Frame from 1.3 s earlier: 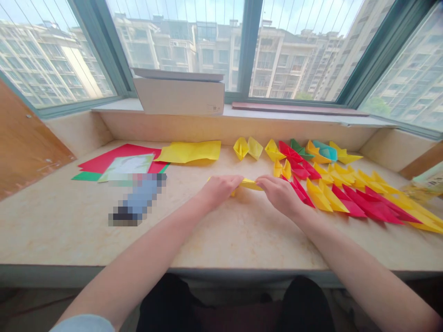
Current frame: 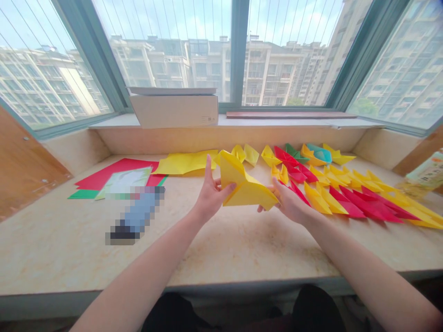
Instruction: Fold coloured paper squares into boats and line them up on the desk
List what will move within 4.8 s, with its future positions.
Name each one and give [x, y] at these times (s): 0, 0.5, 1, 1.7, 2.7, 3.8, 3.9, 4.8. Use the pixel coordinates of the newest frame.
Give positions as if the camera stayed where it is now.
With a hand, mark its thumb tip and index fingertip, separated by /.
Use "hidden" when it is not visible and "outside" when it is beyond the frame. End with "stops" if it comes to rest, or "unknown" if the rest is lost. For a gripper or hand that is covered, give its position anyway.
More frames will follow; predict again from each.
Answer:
folded yellow paper: [242, 185] [240, 187] [242, 182] [234, 187] [237, 171] [226, 170] [227, 173] [236, 177]
left hand: [238, 183]/[207, 161] [236, 183]/[234, 179] [245, 188]/[235, 177] [239, 185]/[232, 178] [222, 172]/[221, 172] [230, 179]/[232, 173] [232, 183]/[235, 177] [237, 189]/[243, 188]
right hand: [272, 179]/[257, 202] [263, 200]/[245, 196] [253, 193]/[253, 175] [249, 209]/[240, 189] [265, 186]/[256, 179] [263, 189]/[264, 173] [263, 189]/[264, 173] [269, 184]/[270, 184]

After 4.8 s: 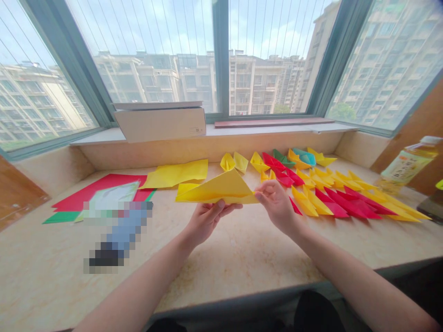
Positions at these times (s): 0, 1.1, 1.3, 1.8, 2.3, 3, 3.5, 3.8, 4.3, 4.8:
folded yellow paper: [223, 188] [234, 178] [235, 179] [233, 184] [236, 184] [233, 179] [235, 179] [237, 179] [236, 180] [227, 181]
left hand: [224, 201]/[231, 198] [203, 184]/[200, 176] [203, 185]/[204, 185] [205, 187]/[203, 188] [206, 189]/[207, 190] [210, 185]/[206, 180] [219, 196]/[215, 182] [216, 195]/[219, 183] [227, 199]/[229, 205] [242, 206]/[247, 200]
right hand: [255, 192]/[257, 193] [257, 190]/[257, 188] [260, 187]/[261, 185] [263, 187]/[264, 186] [264, 186]/[266, 185] [262, 183]/[261, 181] [261, 187]/[257, 181] [266, 186]/[259, 182] [261, 195]/[255, 187] [245, 210]/[233, 199]

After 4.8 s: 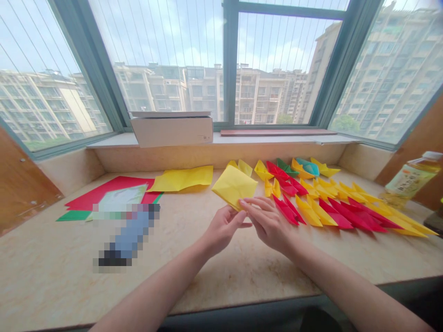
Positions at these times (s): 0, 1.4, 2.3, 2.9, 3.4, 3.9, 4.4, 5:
folded yellow paper: [235, 186] [246, 202] [252, 208] [239, 206] [244, 218] [243, 221] stops
left hand: [249, 212]/[253, 207] [241, 208]/[236, 222] [240, 210]/[239, 226] [232, 200]/[232, 189] [243, 210]/[245, 205] [237, 203]/[242, 220] [237, 207]/[243, 209] [243, 215]/[238, 199]
right hand: [251, 215]/[240, 204] [256, 204]/[245, 221] [261, 200]/[250, 201] [249, 236]/[234, 216] [251, 210]/[245, 196] [251, 214]/[244, 201] [250, 211]/[247, 202] [251, 214]/[252, 203]

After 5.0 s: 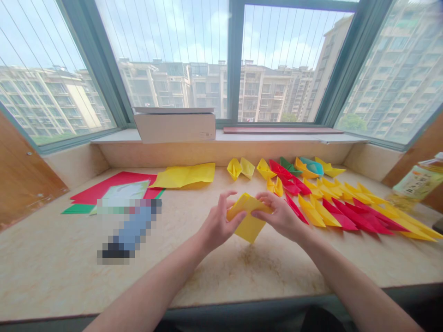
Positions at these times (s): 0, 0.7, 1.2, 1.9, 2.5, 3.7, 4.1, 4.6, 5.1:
folded yellow paper: [248, 218] [249, 214] [250, 219] [247, 208] [251, 203] [249, 201] [251, 198] [246, 199] [242, 210]
left hand: [245, 213]/[239, 197] [243, 216]/[241, 201] [244, 218]/[239, 213] [239, 213]/[244, 209] [238, 209]/[246, 203] [243, 212]/[242, 215] [246, 211]/[242, 221] [251, 216]/[250, 224] [239, 213]/[227, 181]
right hand: [252, 212]/[254, 201] [255, 210]/[257, 203] [258, 222]/[252, 221] [261, 209]/[252, 204] [265, 204]/[258, 207] [269, 199]/[260, 200] [262, 204]/[256, 198] [260, 206]/[250, 208] [259, 208]/[251, 203]

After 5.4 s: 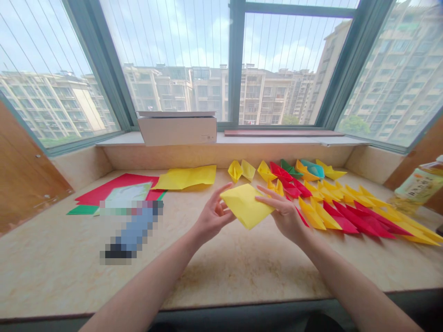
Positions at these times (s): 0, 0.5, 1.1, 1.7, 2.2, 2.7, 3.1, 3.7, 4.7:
folded yellow paper: [247, 205] [248, 208] [245, 196] [243, 202] [245, 211] [246, 219] [249, 221] [254, 207] [254, 210]
left hand: [239, 215]/[232, 187] [240, 217]/[241, 207] [238, 207]/[242, 211] [239, 208]/[232, 186] [245, 217]/[242, 208] [245, 208]/[247, 220] [243, 205]/[249, 222] [245, 207]/[245, 221] [249, 212]/[245, 226]
right hand: [265, 206]/[255, 199] [258, 217]/[253, 204] [260, 208]/[249, 205] [259, 207]/[255, 218] [254, 213]/[255, 188] [256, 214]/[258, 236] [257, 216]/[260, 238] [253, 213]/[260, 238] [266, 200]/[263, 226]

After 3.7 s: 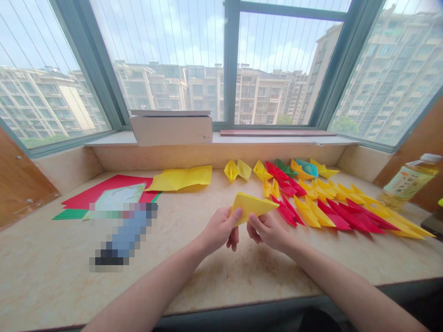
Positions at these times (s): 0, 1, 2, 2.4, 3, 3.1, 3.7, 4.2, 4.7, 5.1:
folded yellow paper: [251, 207] [251, 210] [246, 206] [246, 208] [240, 203] [238, 202] [241, 206] [245, 204] [243, 205] [242, 217]
left hand: [242, 207]/[242, 221] [246, 212]/[243, 225] [251, 224]/[240, 196] [243, 214]/[237, 193] [228, 202]/[242, 199] [225, 202]/[240, 199] [247, 218]/[248, 204] [251, 218]/[252, 214] [250, 216]/[251, 219] [241, 212]/[244, 201]
right hand: [251, 212]/[257, 238] [263, 199]/[260, 225] [245, 215]/[248, 216] [250, 211]/[251, 200] [257, 209]/[247, 201] [256, 214]/[245, 202] [252, 206]/[245, 207] [253, 205]/[251, 213] [253, 206]/[251, 213] [247, 216]/[249, 221]

